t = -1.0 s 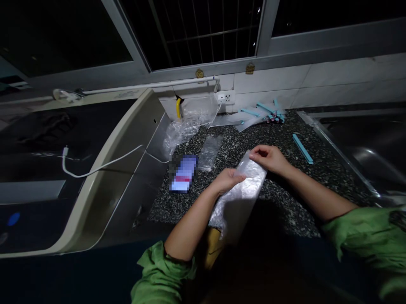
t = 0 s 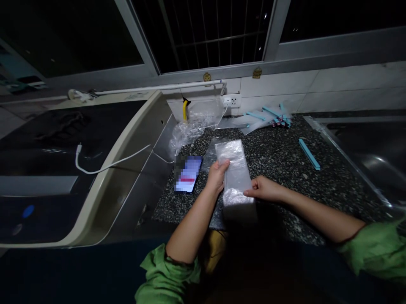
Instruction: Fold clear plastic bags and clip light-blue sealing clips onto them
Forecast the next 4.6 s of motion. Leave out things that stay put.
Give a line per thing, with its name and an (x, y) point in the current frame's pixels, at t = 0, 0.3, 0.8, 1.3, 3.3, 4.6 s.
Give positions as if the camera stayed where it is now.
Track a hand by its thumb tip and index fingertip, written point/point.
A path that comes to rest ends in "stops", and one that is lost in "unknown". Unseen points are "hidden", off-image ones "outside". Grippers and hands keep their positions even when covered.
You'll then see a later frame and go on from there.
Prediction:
clear plastic bag: (236, 182) (236, 182) (240, 187) (240, 190) (235, 202) (219, 193)
light-blue sealing clip: (310, 154) (310, 154) (308, 151) (289, 150) (243, 167) (215, 161)
left hand: (232, 160)/(230, 160) (232, 160)/(230, 161) (239, 166)/(236, 165) (240, 168)/(238, 167) (226, 154)/(238, 159) (201, 152)/(209, 164)
right hand: (243, 196)/(251, 199) (250, 187)/(261, 190) (302, 154)/(316, 156) (289, 154)/(295, 156) (254, 173)/(250, 169) (223, 162)/(219, 160)

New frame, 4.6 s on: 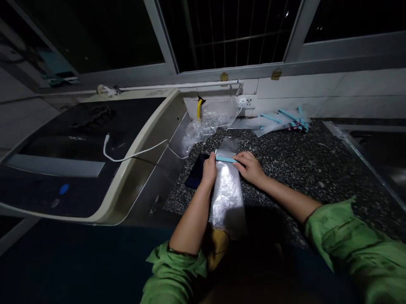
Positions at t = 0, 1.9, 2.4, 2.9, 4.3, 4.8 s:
clear plastic bag: (228, 193) hidden (235, 197) (235, 197) (233, 196) (232, 195)
light-blue sealing clip: (228, 160) (236, 161) (240, 158) (244, 157) (260, 156) (260, 153)
right hand: (234, 162)/(229, 160) (243, 164)/(239, 161) (246, 160)/(242, 157) (250, 156)/(246, 153) (271, 144)/(270, 141) (279, 145)/(278, 142)

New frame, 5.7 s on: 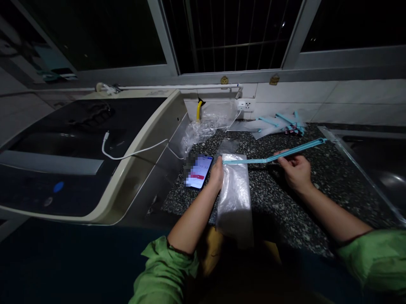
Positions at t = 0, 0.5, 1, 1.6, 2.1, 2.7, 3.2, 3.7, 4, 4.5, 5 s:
light-blue sealing clip: (266, 160) (267, 166) (268, 169) (268, 167) (277, 158) (266, 167) (264, 168) (263, 170) (262, 169) (265, 167) (266, 167)
right hand: (277, 157)/(278, 153) (267, 166)/(267, 164) (266, 170)/(265, 167) (268, 167)/(268, 166) (276, 158)/(276, 158) (264, 167)/(265, 166) (261, 168)/(262, 167) (259, 169)/(261, 169) (261, 170)/(263, 167) (266, 167)/(266, 164) (267, 167)/(265, 165)

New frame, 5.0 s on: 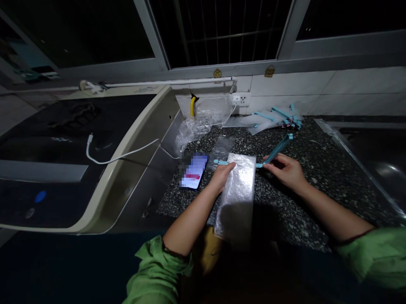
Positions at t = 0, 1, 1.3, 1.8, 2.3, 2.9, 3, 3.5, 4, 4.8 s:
clear plastic bag: (237, 198) (236, 200) (237, 200) (236, 200) (235, 199) (229, 195) (231, 196) (234, 197) (236, 197) (241, 197)
light-blue sealing clip: (263, 164) (262, 161) (259, 160) (253, 157) (248, 159) (231, 153) (233, 154) (235, 157) (234, 159) (233, 160)
left hand: (238, 162)/(235, 171) (239, 163)/(235, 173) (239, 164)/(235, 173) (240, 164)/(237, 173) (238, 163)/(235, 173) (223, 157)/(218, 169) (225, 158)/(219, 169) (230, 160)/(227, 171) (234, 163)/(232, 171) (233, 161)/(231, 169)
right hand: (263, 164)/(262, 162) (260, 166)/(260, 162) (259, 167)/(259, 163) (258, 168)/(257, 165) (254, 167)/(253, 165) (239, 160)/(238, 157) (240, 161)/(239, 158) (246, 164)/(242, 161) stops

